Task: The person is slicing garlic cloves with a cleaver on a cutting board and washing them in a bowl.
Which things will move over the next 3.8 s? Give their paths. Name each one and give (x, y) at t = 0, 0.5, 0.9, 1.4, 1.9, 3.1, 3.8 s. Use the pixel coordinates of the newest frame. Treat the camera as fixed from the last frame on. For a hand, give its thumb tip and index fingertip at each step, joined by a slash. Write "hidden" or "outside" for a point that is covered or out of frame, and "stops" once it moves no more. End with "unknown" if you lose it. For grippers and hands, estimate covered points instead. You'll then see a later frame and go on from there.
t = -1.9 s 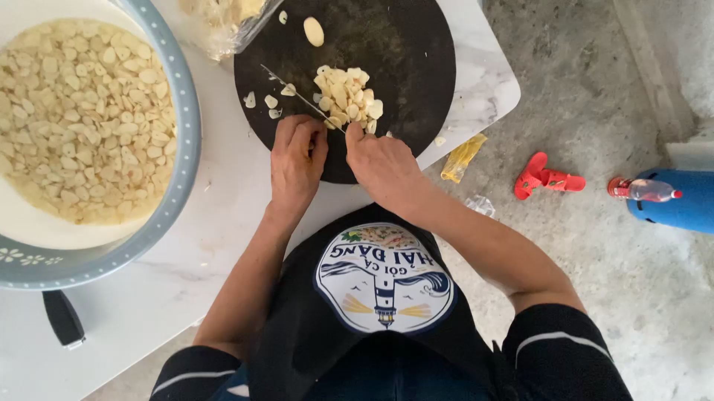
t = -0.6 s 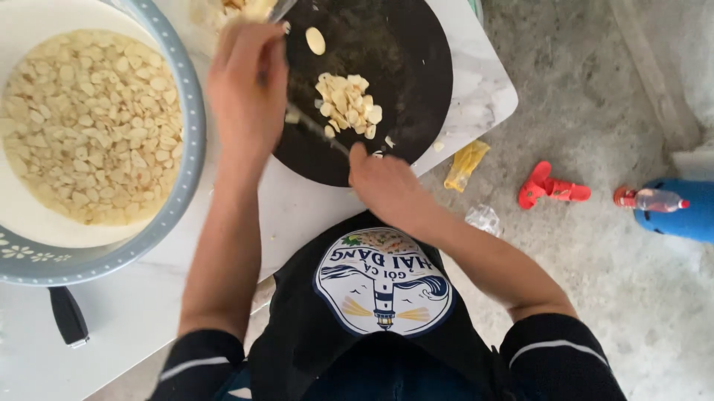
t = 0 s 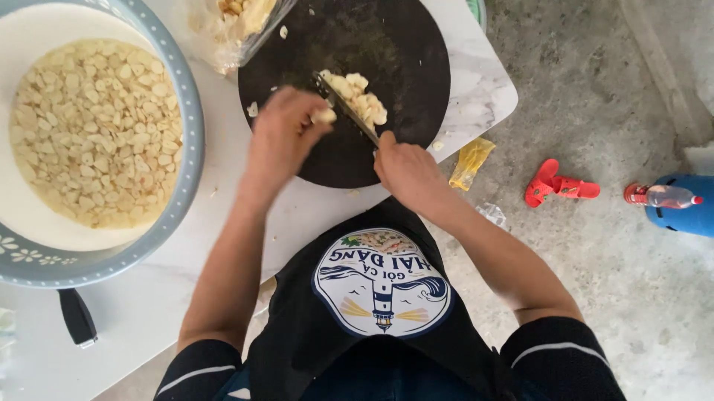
cleaver with dark wooden handle: (357, 119) (336, 117) (327, 118) (329, 116) (327, 122) (320, 122) (320, 124)
large oval garlic clove: (324, 115) (331, 132) (334, 132) (336, 130) (337, 136) stops
left hand: (327, 129)/(321, 107) (333, 139)/(332, 125) (332, 143)/(333, 132) (333, 144)/(334, 133) (332, 145)/(332, 135) stops
right hand: (378, 156)/(392, 154) (381, 165)/(378, 149) (376, 162)/(371, 137) (376, 161)/(375, 148) (375, 165)/(373, 149) (370, 166)/(368, 154) (365, 159)/(365, 155)

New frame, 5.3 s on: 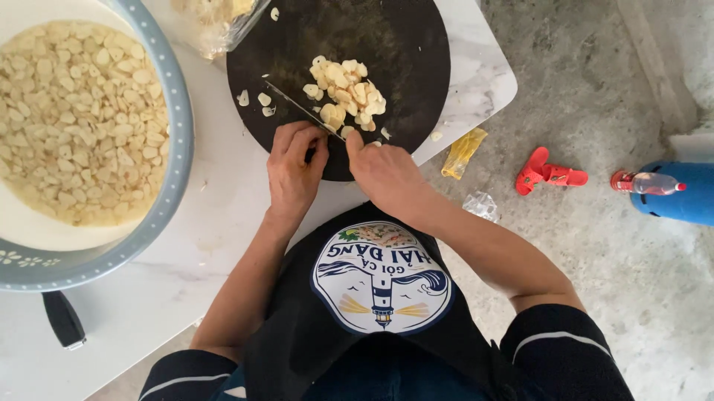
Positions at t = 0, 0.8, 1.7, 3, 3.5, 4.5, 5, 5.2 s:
cleaver with dark wooden handle: (317, 119) (319, 120) (326, 99) hidden (262, 56) (236, 91) (352, 56) (350, 53)
pile of garlic slices: (347, 91) (347, 91) (347, 99) (304, 82) hidden hidden hidden hidden
left hand: (323, 142)/(320, 131) (322, 145)/(321, 135) (322, 137)/(315, 123) (320, 67)/(300, 35) (67, 70)/(22, 55) (36, 67)/outside (165, 77)/(143, 30) (105, 47)/(89, 31)
right hand: (367, 164)/(363, 149) (360, 161)/(364, 149) (364, 146)/(379, 141) (343, 144)/(344, 106) (317, 100)/(293, 48) (286, 130)/(262, 89) (365, 84)/(367, 49) (363, 85)/(365, 51)

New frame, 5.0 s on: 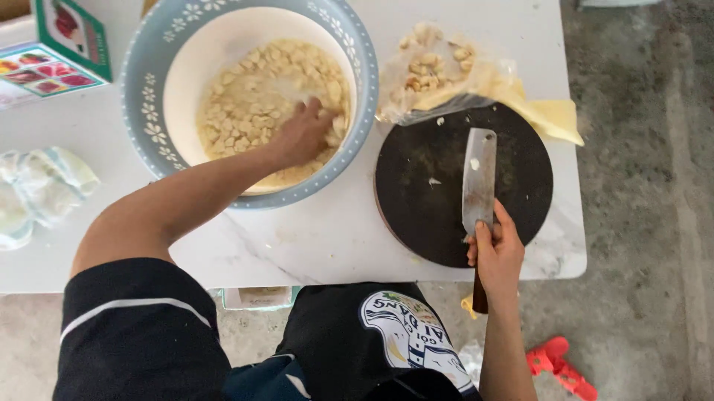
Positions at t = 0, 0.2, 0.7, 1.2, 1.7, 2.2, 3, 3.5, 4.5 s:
cleaver with dark wooden handle: (479, 200) (478, 198) (488, 200) (491, 201) (494, 199) (490, 202) stops
left hand: (330, 141)/(336, 108) (304, 105)/(299, 89) (304, 112)/(306, 96) (292, 112)/(297, 111) (287, 117)/(292, 108) (336, 136)/(344, 104) (280, 174)/(297, 151) (255, 42)/(245, 78) (307, 95)/(294, 109)

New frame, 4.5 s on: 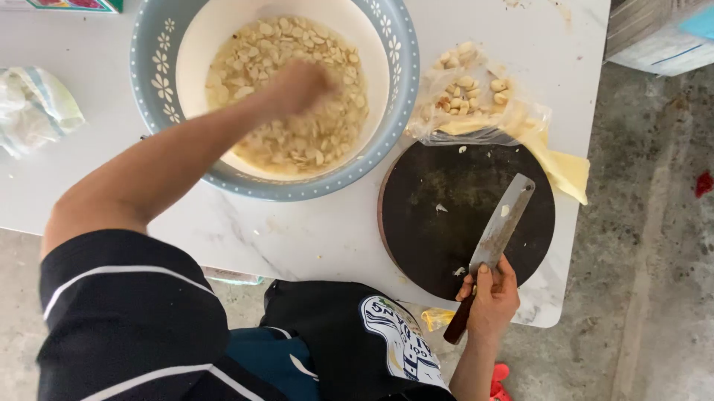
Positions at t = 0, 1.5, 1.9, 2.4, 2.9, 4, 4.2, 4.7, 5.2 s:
cleaver with dark wooden handle: (495, 238) (497, 236) (502, 235) (500, 237) (503, 236) (481, 224) stops
left hand: (335, 89)/(317, 101) (334, 135)/(345, 113) (333, 122)/(339, 119) (331, 92)/(340, 87) (314, 27)/(320, 40) (462, 93)/(460, 67) (459, 103)/(450, 95) (460, 90)/(458, 92) (497, 59)/(496, 70)
right hand: (484, 267)/(494, 251) (485, 268)/(493, 252) (489, 268)/(497, 253) (490, 268)/(497, 251) (490, 267)/(499, 252) (474, 255)/(485, 240) stops

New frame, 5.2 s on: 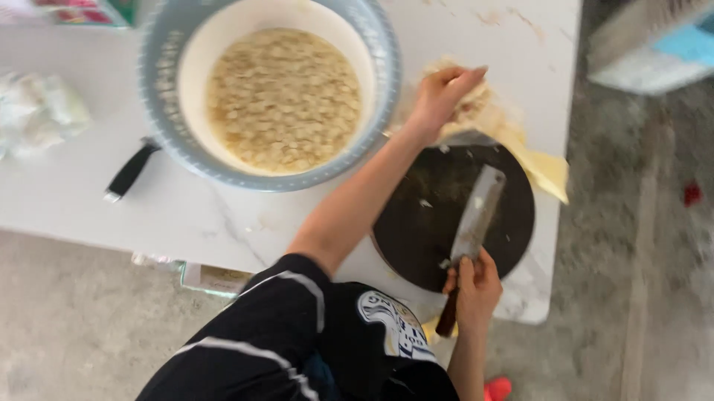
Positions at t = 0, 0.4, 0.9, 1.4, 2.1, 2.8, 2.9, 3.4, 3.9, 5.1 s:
cleaver with dark wooden handle: (473, 229) (469, 229) (528, 262) (550, 323) (439, 248) (427, 252) (426, 248) (424, 249) (427, 253) (426, 244)
peeled garlic clove: hidden hidden hidden (435, 242) (444, 248) (431, 253) (429, 251) (425, 251) (423, 254) (425, 245)
left hand: (476, 75)/(477, 85) (437, 209)/(445, 186) (434, 244)/(444, 225) (430, 247)/(444, 239) (436, 250)/(444, 246) (423, 256)/(430, 251) (421, 258)/(430, 251) (414, 258)/(422, 252) (413, 257)/(422, 250) (412, 247)/(422, 237)
right hand: (466, 260)/(474, 247) (464, 262)/(469, 246) (517, 295)/(524, 284) (522, 351)/(530, 349) (446, 301)/(451, 295) (421, 296)/(432, 293) (424, 294)/(433, 291) (420, 295)/(430, 290) (424, 299)/(437, 291) (430, 292)/(441, 280)

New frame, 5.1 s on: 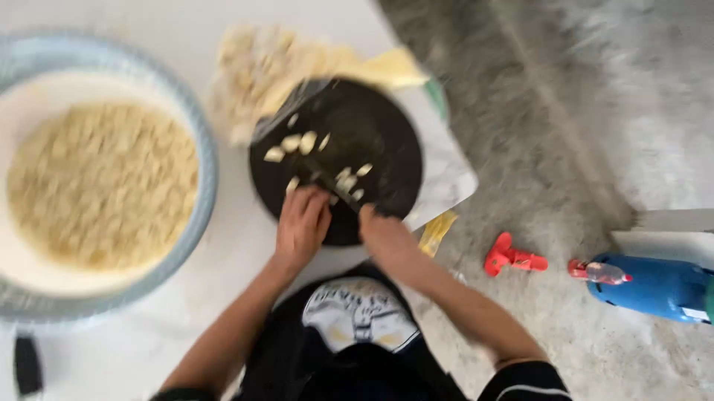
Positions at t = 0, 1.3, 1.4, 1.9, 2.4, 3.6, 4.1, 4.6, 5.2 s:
slender peeled garlic clove: (292, 185) (330, 198) (330, 198) (330, 200) (329, 200) hidden hidden hidden hidden
wedge-shaped garlic clove: (274, 154) (274, 154) (274, 154) (274, 154) (274, 154) (324, 181) (332, 189) stops
left hand: (324, 209)/(324, 195) (328, 205)/(330, 195) (328, 207)/(329, 196) (328, 207)/(330, 198) (326, 207)/(328, 197) (314, 186)/(317, 181) (328, 199)/(329, 188) stops
right hand: (371, 232)/(374, 215) (368, 232)/(367, 221) (367, 235)/(366, 223) (365, 233)/(365, 225) (366, 236)/(364, 226) (366, 225)/(374, 217) (370, 225)/(368, 216) stops

